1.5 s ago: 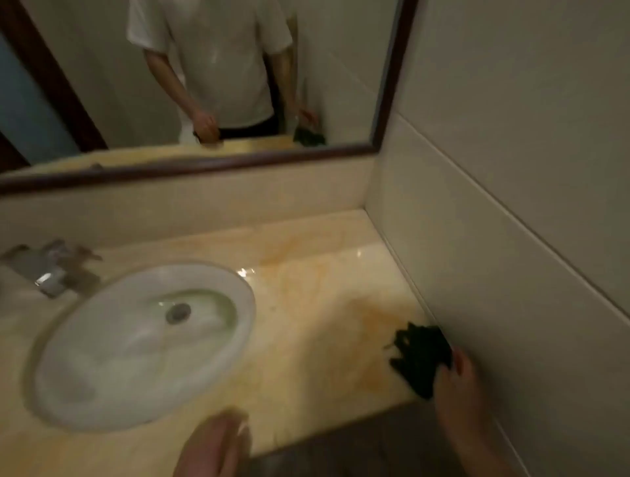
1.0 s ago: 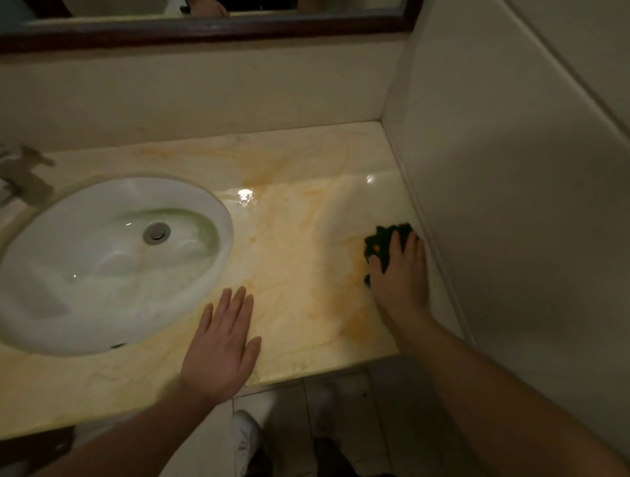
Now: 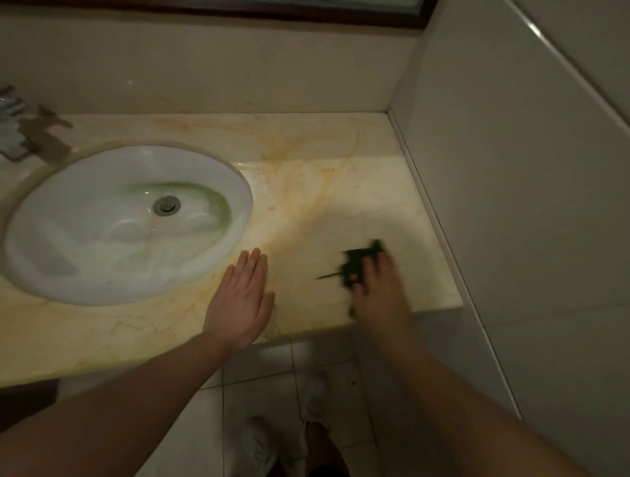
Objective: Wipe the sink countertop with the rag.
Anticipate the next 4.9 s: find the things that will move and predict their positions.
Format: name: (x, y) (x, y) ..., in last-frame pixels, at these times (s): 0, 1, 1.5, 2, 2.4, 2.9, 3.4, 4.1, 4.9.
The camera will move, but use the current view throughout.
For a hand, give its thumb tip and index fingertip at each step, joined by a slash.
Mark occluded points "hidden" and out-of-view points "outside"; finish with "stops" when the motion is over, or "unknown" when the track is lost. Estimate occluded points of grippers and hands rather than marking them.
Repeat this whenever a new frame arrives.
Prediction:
dark green rag: (361, 272) (269, 272) (273, 299) (413, 271) (368, 202) (288, 225) (261, 200) (379, 165) (341, 124)
left hand: (271, 289)/(262, 255) (233, 286)/(218, 254) (233, 289)/(219, 257) (245, 284)/(227, 252) (262, 249)/(241, 223) (257, 252)/(231, 225) (254, 252)/(229, 222) (284, 199)/(260, 175) (280, 201)/(261, 178)
right hand: (359, 285)/(370, 258) (274, 304)/(274, 269) (271, 327)/(281, 292) (403, 281)/(423, 261) (360, 212)/(373, 192) (304, 240)/(289, 220) (271, 214)/(259, 192) (375, 173)/(387, 160) (337, 137)/(343, 123)

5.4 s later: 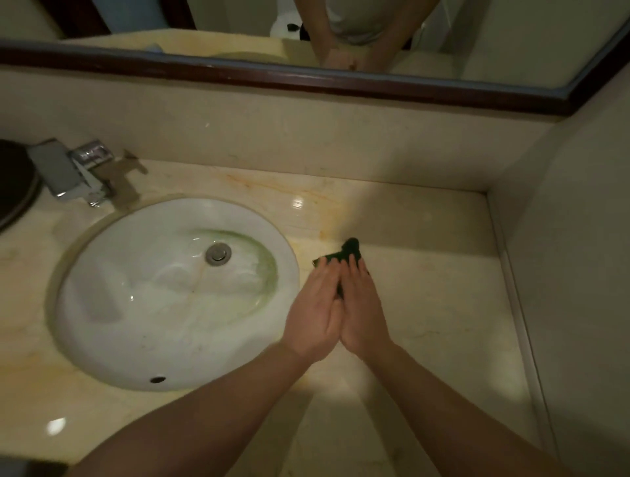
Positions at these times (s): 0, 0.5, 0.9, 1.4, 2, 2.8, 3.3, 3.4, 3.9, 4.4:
dark green rag: (340, 262) (309, 243) (167, 165) (248, 183) (194, 176) (249, 183) (374, 248) (368, 273) (334, 215) (334, 202)
left hand: (336, 293)/(337, 260) (302, 254)/(313, 239) (161, 169)/(157, 158) (258, 195)/(248, 178) (204, 181)/(184, 168) (263, 195)/(248, 174) (372, 276)/(385, 245) (359, 301)/(375, 271) (340, 241)/(333, 209) (342, 223)/(335, 196)
right hand: (334, 289)/(336, 260) (359, 238)/(391, 227) (356, 237)/(393, 225) (355, 237)/(392, 223) (358, 242)/(391, 226) (408, 246)/(435, 224) (408, 243)/(433, 218) (412, 243)/(433, 218) (413, 245)/(433, 220) (471, 264)/(480, 243)

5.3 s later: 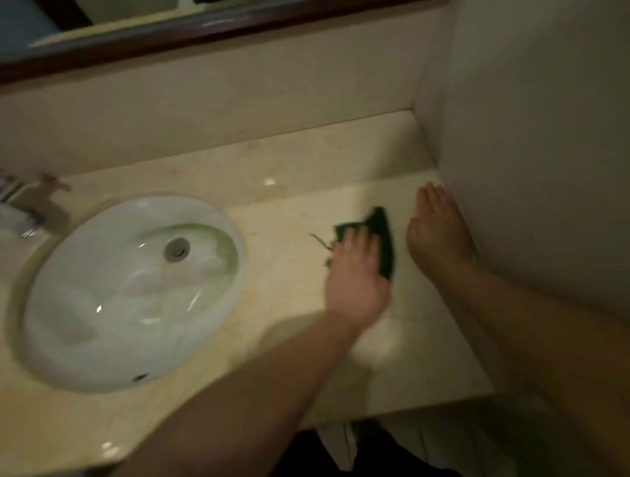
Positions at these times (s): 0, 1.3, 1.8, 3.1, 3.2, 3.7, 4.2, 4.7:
dark green rag: (364, 244) (279, 319) (233, 367) outside outside outside outside outside
left hand: (379, 285)/(370, 245) (299, 356)/(293, 309) (256, 401)/(242, 349) outside outside outside outside outside
right hand: (418, 223)/(428, 204) (311, 327)/(314, 290) (308, 332)/(314, 292) outside outside outside outside outside

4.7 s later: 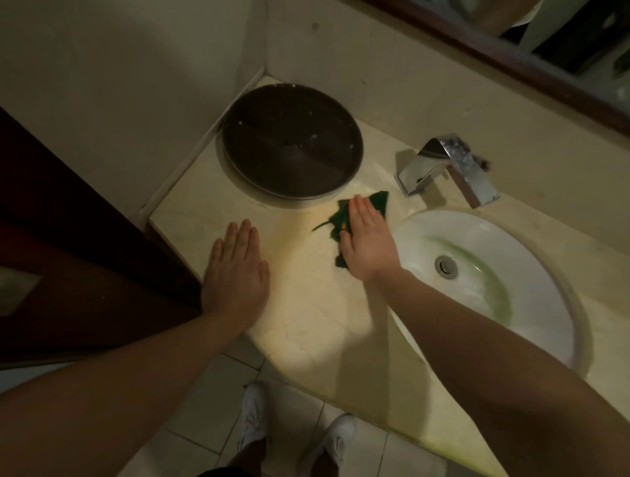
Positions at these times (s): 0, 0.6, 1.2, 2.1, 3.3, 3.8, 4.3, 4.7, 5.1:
dark green rag: (356, 222) (332, 301) (366, 295) (312, 290) (237, 247) (244, 274) (330, 336) (226, 235) (297, 227)
left hand: (262, 260)/(249, 227) (263, 259)/(250, 226) (263, 259)/(250, 227) (268, 259)/(253, 226) (251, 251)/(242, 218) (262, 284)/(245, 245) (343, 359)/(331, 310) (247, 244)/(222, 211) (312, 238)/(298, 205)
right hand: (344, 229)/(354, 198) (333, 293)/(341, 258) (359, 287)/(365, 272) (327, 300)/(341, 291) (337, 288)/(349, 253) (342, 288)/(348, 256) (373, 306)/(381, 279) (356, 287)/(364, 260) (357, 287)/(363, 260)

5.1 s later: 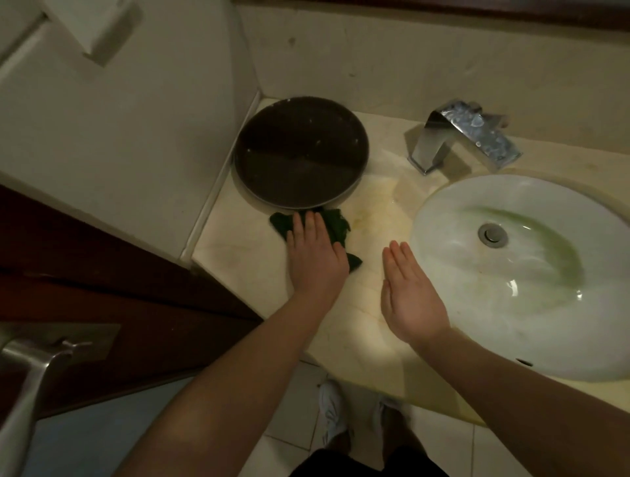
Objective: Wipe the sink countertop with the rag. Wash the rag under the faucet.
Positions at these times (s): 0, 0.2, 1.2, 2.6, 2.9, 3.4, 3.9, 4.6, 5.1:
dark green rag: (317, 234) (342, 242) (404, 201) (396, 342) (364, 308) (429, 338) outside outside (582, 205)
left hand: (333, 242)/(314, 213) (345, 233)/(339, 212) (305, 247)/(279, 221) (425, 338)/(400, 291) (384, 298)/(360, 261) (441, 309)/(443, 311) outside (532, 195)/(556, 164) (585, 210)/(565, 199)
right hand: (388, 279)/(390, 251) (382, 270)/(388, 242) (397, 218)/(414, 188) (461, 352)/(471, 317) (457, 346)/(467, 315) (476, 343)/(475, 327) (592, 274)/(587, 253) outside outside

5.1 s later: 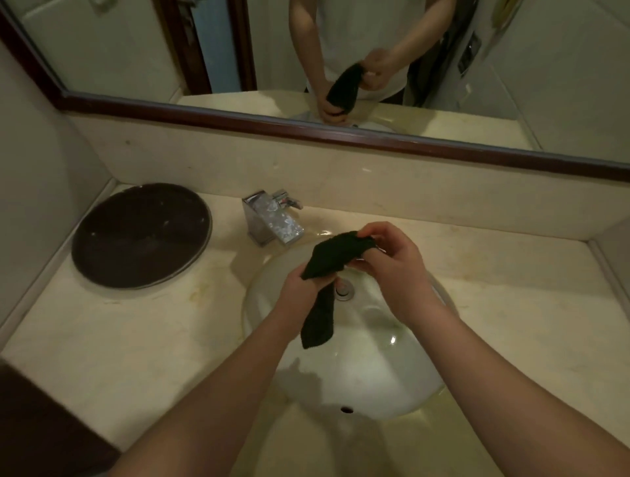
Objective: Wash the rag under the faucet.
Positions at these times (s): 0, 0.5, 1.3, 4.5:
dark green rag: (328, 271) (306, 285) (314, 267) (302, 268)
left hand: (340, 273)/(335, 265) (293, 251)/(301, 254) (301, 240)/(309, 245) (288, 241)/(290, 240)
right hand: (364, 254)/(358, 240) (359, 264)/(351, 262) (304, 193)/(306, 195) (311, 255)/(301, 264)

